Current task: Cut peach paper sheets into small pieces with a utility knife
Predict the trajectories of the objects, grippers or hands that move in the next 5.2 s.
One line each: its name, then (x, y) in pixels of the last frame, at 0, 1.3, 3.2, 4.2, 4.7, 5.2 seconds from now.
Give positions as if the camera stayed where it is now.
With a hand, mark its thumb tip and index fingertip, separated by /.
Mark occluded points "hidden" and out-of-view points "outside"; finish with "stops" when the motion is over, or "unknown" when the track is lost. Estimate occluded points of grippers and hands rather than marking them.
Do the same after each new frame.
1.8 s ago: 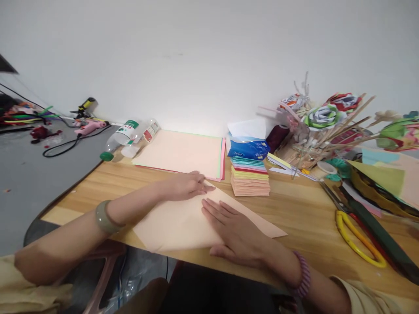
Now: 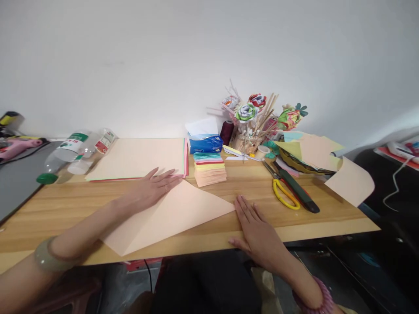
folded peach paper sheet: (172, 215) (168, 215) hidden (166, 228) (163, 252) (162, 253)
left hand: (169, 188)/(182, 179) (125, 283)/(146, 250) unknown
right hand: (229, 236)/(235, 202) (228, 237)/(221, 213) (246, 247)/(254, 219) (248, 247)/(242, 236) (265, 279)/(253, 278) (272, 286)/(256, 284)

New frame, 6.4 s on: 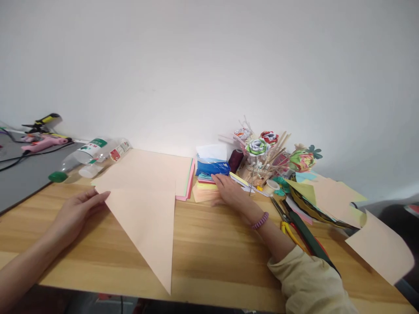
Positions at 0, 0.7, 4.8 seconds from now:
stack of small colored paper squares: (207, 189) (216, 182) (246, 181)
right hand: (209, 202)/(212, 176) (214, 184)/(212, 175) (229, 190)/(236, 189)

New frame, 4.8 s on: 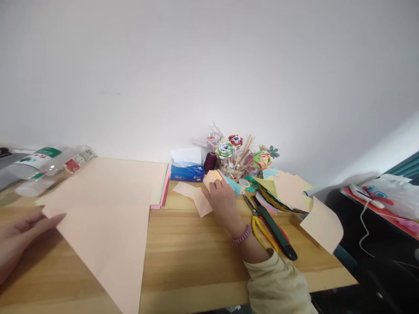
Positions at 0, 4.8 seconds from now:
right hand: (204, 192)/(211, 190) (215, 193)/(213, 185)

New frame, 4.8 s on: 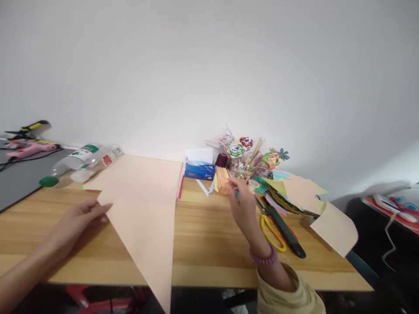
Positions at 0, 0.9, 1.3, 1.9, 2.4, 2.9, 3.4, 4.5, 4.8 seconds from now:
folded peach paper sheet: (144, 222) (169, 202) (182, 250) (180, 254) (182, 230) (182, 222) stops
left hand: (118, 206)/(110, 212) (115, 207)/(123, 202) (138, 246)/(156, 238) (133, 247)/(144, 242) (139, 246)/(137, 243) (143, 236)/(132, 245) (143, 233)/(132, 241) (143, 240)/(132, 245) (142, 242)/(131, 245)
right hand: (226, 187)/(224, 181) (224, 207)/(220, 212) (222, 251)/(205, 242) (217, 255)/(203, 245) (212, 244)/(208, 246) (208, 233)/(217, 246) (208, 235)/(216, 246) (210, 238)/(216, 250) (210, 239)/(216, 249)

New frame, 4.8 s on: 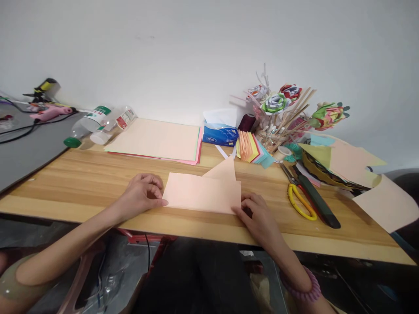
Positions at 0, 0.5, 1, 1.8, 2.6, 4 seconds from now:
left hand: (168, 202)/(158, 203) (167, 203)/(157, 204) (166, 202)/(154, 203) (165, 202)/(156, 198) (162, 202)/(187, 208) (172, 222)/(193, 207)
right hand: (235, 205)/(240, 213) (235, 205)/(240, 214) (234, 205)/(239, 213) (233, 206)/(239, 209) (194, 246)/(197, 212) (193, 252)/(196, 207)

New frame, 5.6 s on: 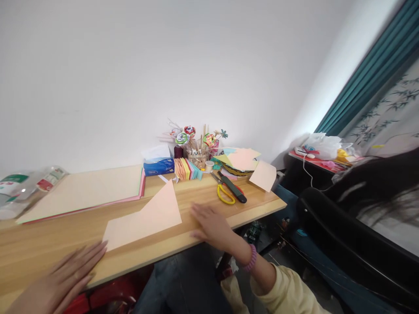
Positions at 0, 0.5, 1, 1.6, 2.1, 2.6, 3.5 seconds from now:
folded peach paper sheet: (149, 219) hidden hidden (116, 220) (118, 221) (118, 218) (102, 212)
dark green utility knife: (233, 188) (226, 181) (224, 180) (197, 237) (182, 249) (183, 245) hidden
right hand: (194, 228)/(193, 207) (227, 188)/(229, 181) (229, 187)/(229, 179) (210, 244)/(197, 230) (198, 257)/(184, 246) (199, 251)/(184, 241) (105, 195)/(107, 194)

